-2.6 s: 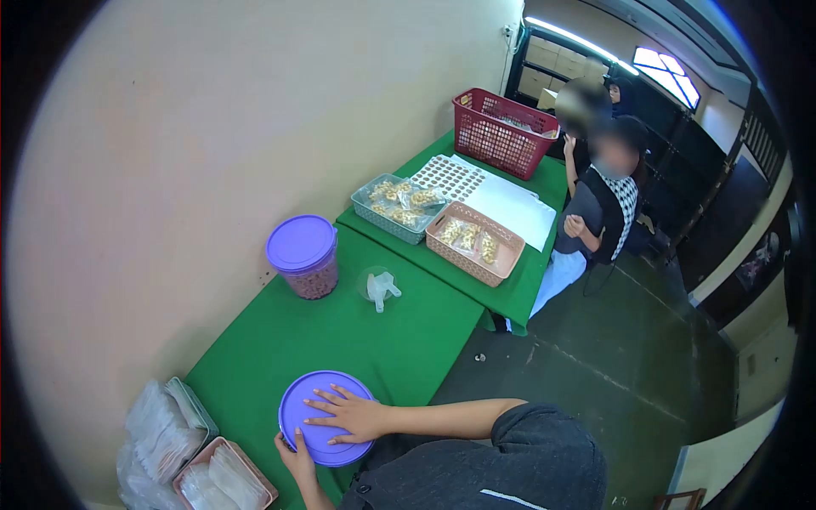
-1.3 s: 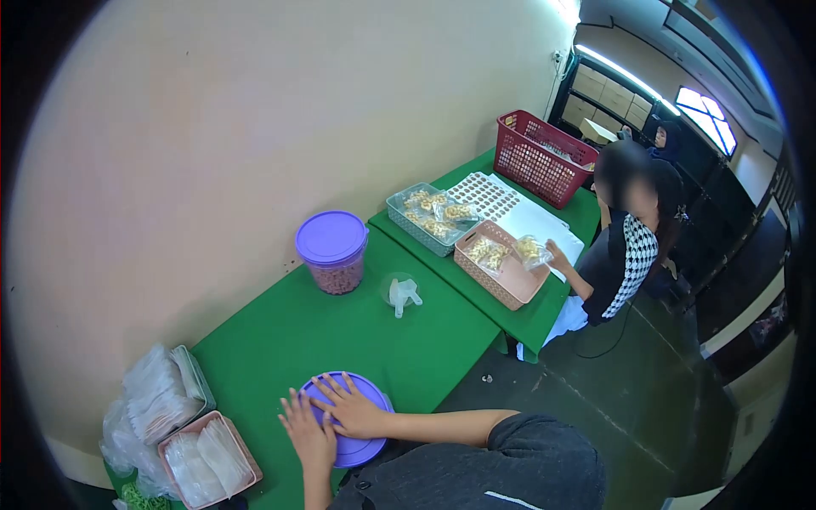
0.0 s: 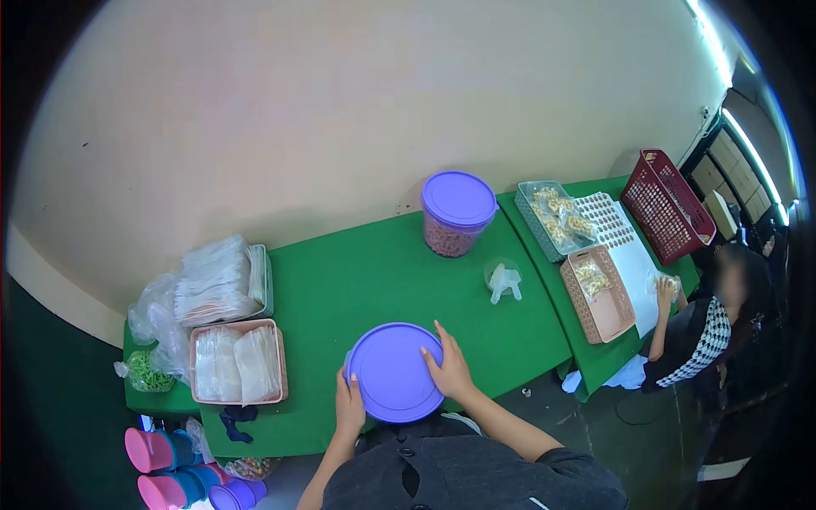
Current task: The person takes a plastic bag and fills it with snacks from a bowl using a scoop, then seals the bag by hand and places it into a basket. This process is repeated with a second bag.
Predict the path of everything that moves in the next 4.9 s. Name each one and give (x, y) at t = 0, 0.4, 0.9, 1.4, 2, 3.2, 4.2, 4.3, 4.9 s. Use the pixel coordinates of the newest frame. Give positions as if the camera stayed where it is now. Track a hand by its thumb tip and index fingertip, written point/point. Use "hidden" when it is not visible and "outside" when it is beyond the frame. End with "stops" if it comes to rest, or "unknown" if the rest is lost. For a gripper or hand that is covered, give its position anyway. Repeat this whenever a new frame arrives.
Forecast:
purple lidded bucket: (395, 374) (382, 300) (363, 228) stops
translucent purple bucket of snacks: (455, 221) (455, 221) (455, 217) (448, 248) (380, 385) stops
round purple lid: (459, 199) (459, 199) (459, 199) (451, 233) (380, 381) (440, 324) stops
small clear plastic bag: hidden hidden hidden hidden hidden (247, 369) (354, 359) (353, 375) (334, 373)
left hand: (353, 375)/(349, 363) (339, 299)/(320, 290) (365, 264)/(368, 241) (353, 270)/(350, 247) (321, 362)/(343, 351) (258, 394)/(250, 378) (348, 385)/(337, 381) (358, 386)/(342, 385) (372, 395)/(347, 399)
right hand: (425, 351)/(439, 324) (419, 275)/(426, 276) (465, 221)/(481, 236) (459, 265)/(483, 259) (423, 384)/(431, 352) (437, 353)/(431, 333) (374, 410)/(366, 385) (367, 414)/(359, 386) (371, 414)/(359, 391)

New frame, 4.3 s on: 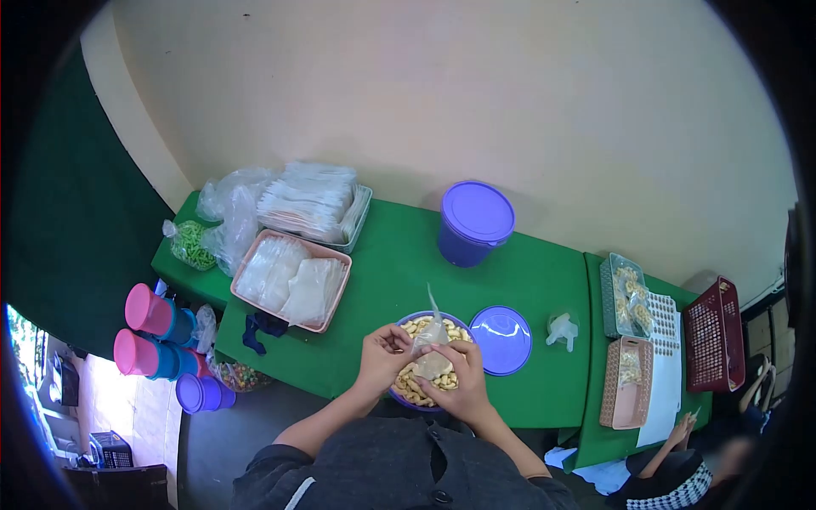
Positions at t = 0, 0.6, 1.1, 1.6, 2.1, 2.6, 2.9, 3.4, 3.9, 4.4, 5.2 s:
small clear plastic bag: (431, 337) (412, 327) (407, 342) (411, 356) (414, 382) (408, 381) (397, 375) (395, 378) (320, 322) (352, 328) (398, 351)
translucent plastic scoop: (566, 330) (566, 330) (566, 330) (566, 330) (566, 330) (566, 330) (566, 330) (566, 330) (566, 330) (577, 333) (481, 343)
left hand: (427, 349)/(411, 343) (435, 363)/(410, 356) (437, 370)/(440, 332) (431, 372)/(436, 353) (451, 402)/(433, 358) (448, 401)/(425, 363) (428, 393)/(397, 357) (428, 396)/(410, 352) (338, 312)/(296, 290) (371, 349)/(362, 306) (417, 374)/(409, 332)
right hand: (424, 377)/(437, 347) (423, 380)/(424, 355) (437, 370)/(437, 363) (444, 363)/(445, 351) (435, 339)/(415, 337) (452, 325)/(436, 330) (442, 337)/(433, 349) (411, 405)/(417, 349) (554, 320)/(572, 308) (586, 333)/(580, 339) (497, 339)/(497, 346)

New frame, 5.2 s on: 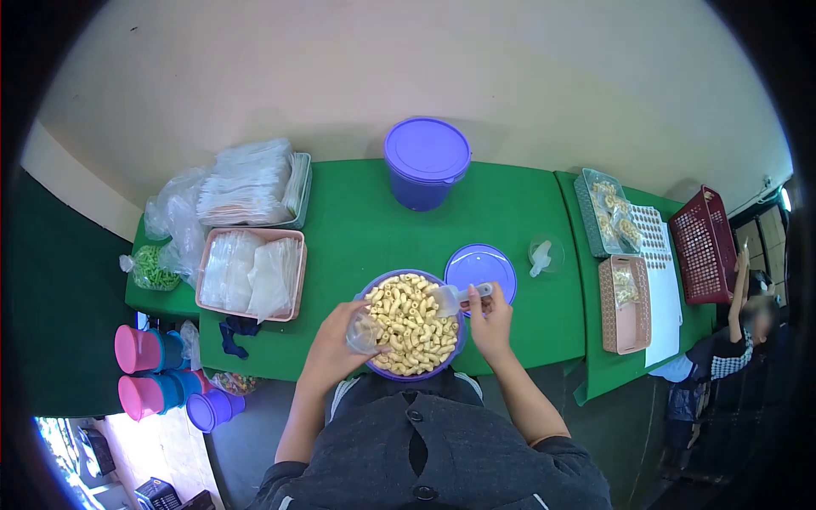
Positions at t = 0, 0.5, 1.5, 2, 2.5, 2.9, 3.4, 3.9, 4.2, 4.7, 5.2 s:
small clear plastic bag: (362, 330) (349, 329) (356, 350) (348, 347) (360, 342) (359, 346) (380, 353) (404, 355) (372, 355) (363, 343) (365, 351)
translucent plastic scoop: (456, 297) (445, 302) (429, 337) (482, 315) (454, 330) (452, 322) (445, 333) (453, 349) (448, 313) (437, 316) (430, 334)
left hand: (389, 351)/(370, 307) (377, 339)/(358, 298) (409, 355)/(401, 311) (392, 341)/(379, 312) (391, 336)/(380, 313) (388, 336)/(375, 312) (407, 354)/(404, 314) (413, 353)/(406, 314) (394, 339)/(372, 309) (379, 332)/(362, 300) (400, 354)/(397, 307)
right hand: (473, 290)/(474, 297) (470, 291)/(466, 297) (451, 324)/(460, 334) (499, 303)/(502, 314) (467, 325)/(468, 329) (479, 315)/(474, 320) (485, 316)/(482, 325) (474, 340)/(482, 351) (467, 301)/(467, 308) (462, 306)/(456, 313) (466, 323)/(467, 331)

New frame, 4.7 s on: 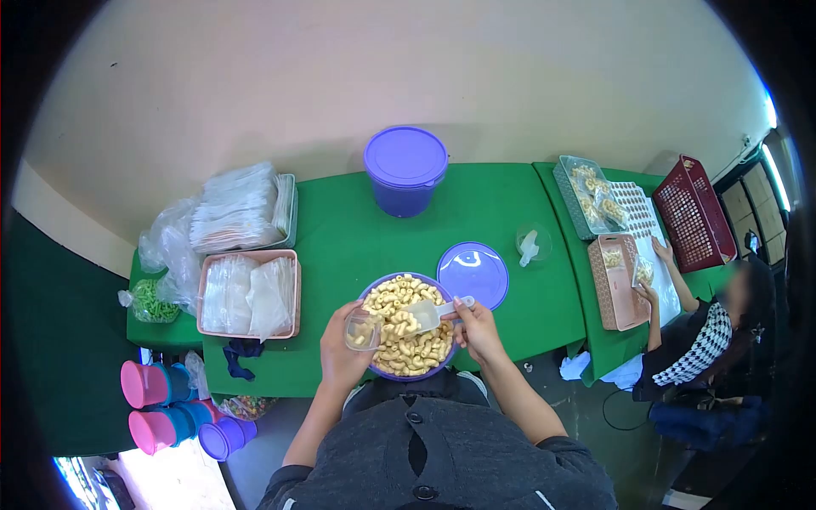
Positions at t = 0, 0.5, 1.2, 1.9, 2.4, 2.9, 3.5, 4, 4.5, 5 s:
small clear plastic bag: (362, 330) (368, 336) (362, 336) (353, 344) (388, 344) (416, 362) (612, 268) (622, 284) stops
small clear plastic bag: hidden hidden hidden hidden hidden hidden (276, 293) (280, 297) (313, 273) (402, 299)
left hand: (378, 332)/(359, 304) (401, 352)/(392, 307) (392, 335)/(355, 297) (332, 323)/(355, 296) (392, 345)/(389, 320) (392, 336)/(393, 326) (264, 317)/(250, 300) (291, 335)/(278, 320) (304, 303)/(283, 289) (389, 322)/(384, 309)
right hand: (456, 300)/(451, 308) (460, 311)/(462, 319) (480, 291)/(470, 301) (450, 317)/(457, 304) (413, 329)/(412, 327) (418, 338)/(417, 332) (616, 293)/(615, 291) (584, 271)/(574, 267) (476, 276)/(464, 273) (413, 331)/(403, 302)

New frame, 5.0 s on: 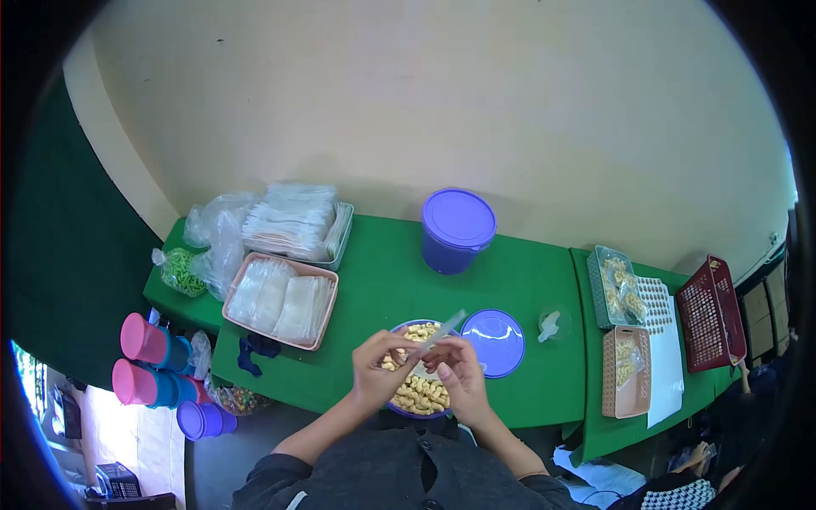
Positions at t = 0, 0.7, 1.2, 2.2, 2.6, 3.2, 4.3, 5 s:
small clear plastic bag: (433, 339) (415, 356) (387, 342) (399, 352) (414, 361) (396, 377) (387, 355) (381, 361)
left hand: (417, 356)/(417, 343) (411, 364)/(411, 341) (428, 381)/(445, 357) (419, 363)/(411, 335) (426, 371)/(422, 347) (427, 389)/(393, 360) (422, 371)/(427, 342) (405, 365)/(399, 351)
right hand: (439, 365)/(436, 340) (441, 368)/(438, 359) (424, 376)/(433, 352) (414, 385)/(420, 373) (419, 384)/(418, 382) (429, 345)/(409, 350) (419, 372)/(418, 356) (438, 374)/(435, 353)

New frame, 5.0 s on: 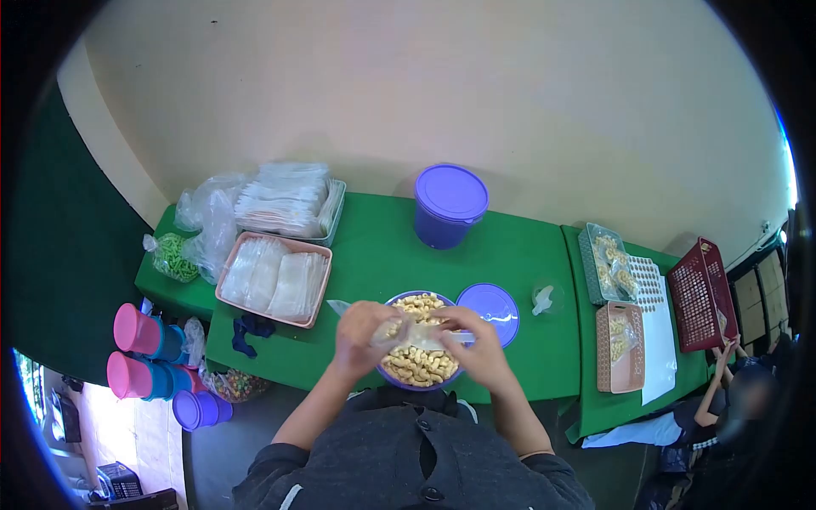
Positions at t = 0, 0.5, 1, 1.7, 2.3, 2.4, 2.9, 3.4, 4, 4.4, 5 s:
translucent plastic scoop: (437, 337) (444, 333) (453, 287) (436, 309) (450, 303) (445, 307) (460, 310) (454, 307) (440, 322) stops
small clear plastic bag: (380, 329) (343, 316) (344, 314) (355, 312) (380, 326) (383, 326) (400, 332) (380, 315) (380, 312) (375, 311) (391, 333)
left hand: (405, 332)/(399, 316) (358, 313)/(343, 300) (359, 314)/(343, 299) (369, 315)/(355, 296) (408, 338)/(397, 302) (416, 340)/(406, 300) (429, 346)/(422, 314) (396, 320)/(380, 295) (393, 317)/(378, 291) (391, 318)/(375, 291) (425, 352)/(424, 312)
right hand: (439, 339)/(435, 318) (472, 338)/(472, 326) (472, 278)/(463, 279) (444, 290)/(439, 299) (489, 276)/(479, 282) (485, 281)/(478, 284) (474, 309)/(478, 293) (470, 295)/(470, 297) (458, 308)/(456, 315) (471, 306)/(463, 311) (471, 309)/(473, 312)

